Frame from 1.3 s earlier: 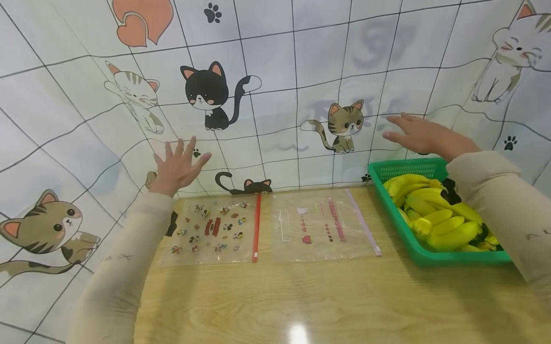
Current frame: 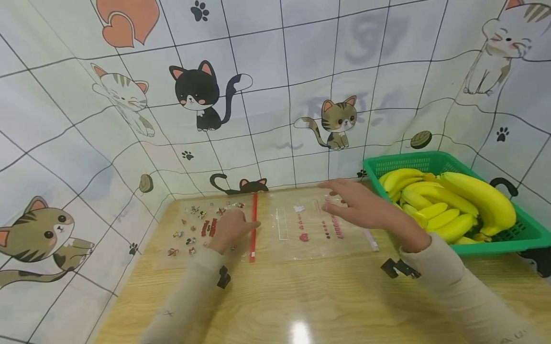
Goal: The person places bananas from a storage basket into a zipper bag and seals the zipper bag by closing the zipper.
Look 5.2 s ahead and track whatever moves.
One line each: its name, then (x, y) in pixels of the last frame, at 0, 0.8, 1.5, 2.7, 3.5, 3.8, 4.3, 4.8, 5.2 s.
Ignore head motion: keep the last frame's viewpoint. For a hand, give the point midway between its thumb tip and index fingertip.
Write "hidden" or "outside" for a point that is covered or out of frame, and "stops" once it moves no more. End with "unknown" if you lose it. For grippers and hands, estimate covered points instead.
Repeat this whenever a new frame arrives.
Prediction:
clear printed bag with red zipper: (209, 229) (209, 230) (238, 233) (258, 232) (263, 232) (265, 236) (266, 236) (273, 235) (282, 232)
left hand: (254, 229) (250, 226) (279, 220) (299, 226) (302, 226) (299, 229) (297, 228) (286, 221) (279, 221)
right hand: (324, 196) (320, 214) (300, 211) (299, 212) (306, 217) (303, 220) (303, 224) (310, 224) (316, 220)

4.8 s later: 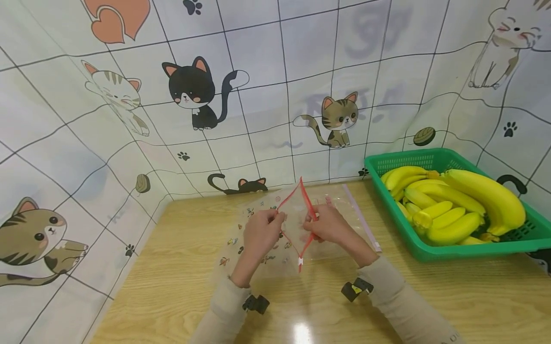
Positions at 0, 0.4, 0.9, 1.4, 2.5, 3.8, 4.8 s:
left hand: (285, 222) (278, 222) (283, 217) (274, 212) (272, 208) (271, 203) (271, 202)
right hand: (310, 225) (316, 220) (312, 227) (321, 226) (318, 225) (415, 165) unknown

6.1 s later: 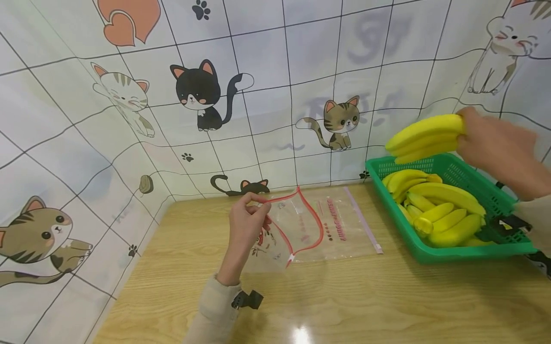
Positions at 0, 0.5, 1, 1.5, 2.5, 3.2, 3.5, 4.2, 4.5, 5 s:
clear printed bag with red zipper: (280, 234) (277, 234) (277, 234) (275, 235) (268, 240) stops
yellow banana bunch with thin stem: (425, 138) (367, 150) (325, 172) (307, 193) (298, 209) (292, 218) (291, 222) (292, 220) (290, 222) (286, 224)
right hand: (471, 127) (403, 128) (357, 149) (337, 170) (328, 188) (316, 199) (312, 202) (315, 204) (311, 206) (304, 206)

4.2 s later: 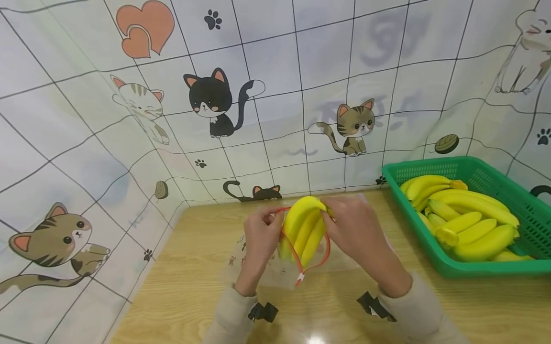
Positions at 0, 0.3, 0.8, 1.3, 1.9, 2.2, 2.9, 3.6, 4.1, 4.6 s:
yellow banana bunch with thin stem: (301, 229) (299, 232) (296, 233) (291, 238) (286, 242) (282, 242) (270, 254) (266, 256) stops
left hand: (287, 212) (287, 210) (286, 209) (286, 207) (287, 206) (287, 205) (285, 205) (282, 201) stops
right hand: (327, 211) (323, 213) (316, 214) (308, 219) (300, 224) (294, 225) (281, 226) (276, 223) (276, 222) (272, 229)

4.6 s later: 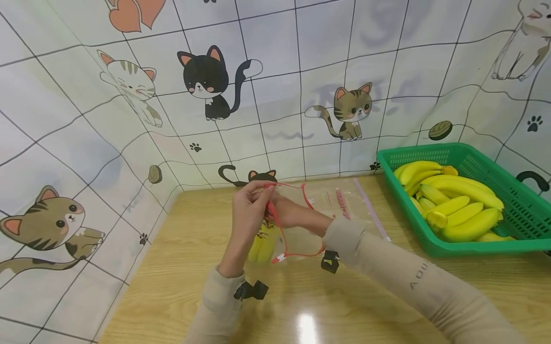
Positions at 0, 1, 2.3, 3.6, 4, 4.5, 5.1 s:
yellow banana bunch with thick stem: (464, 219) (464, 219) (465, 226) (422, 182) (398, 182) (356, 193) (318, 206)
right hand: (269, 213) (305, 208) (432, 226) (432, 161) (410, 153) (373, 157) (339, 168)

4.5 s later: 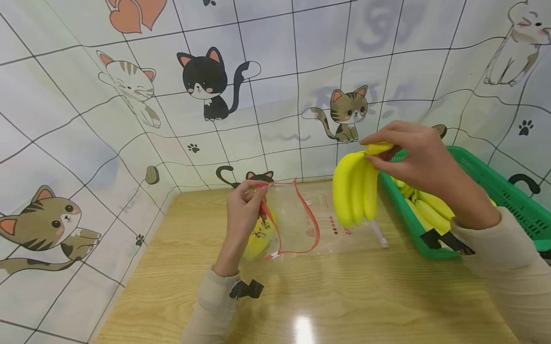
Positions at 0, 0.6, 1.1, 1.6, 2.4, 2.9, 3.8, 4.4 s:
clear printed bag with red zipper: (273, 226) (273, 227) (271, 228) (270, 230) (268, 231) stops
yellow banana bunch with thick stem: (356, 187) (320, 200) (307, 201) (296, 208) (282, 220) (275, 226) (267, 236) (266, 237)
right hand: (370, 153) (338, 164) (329, 169) (313, 184) (292, 196) (286, 202) (277, 213) (279, 213)

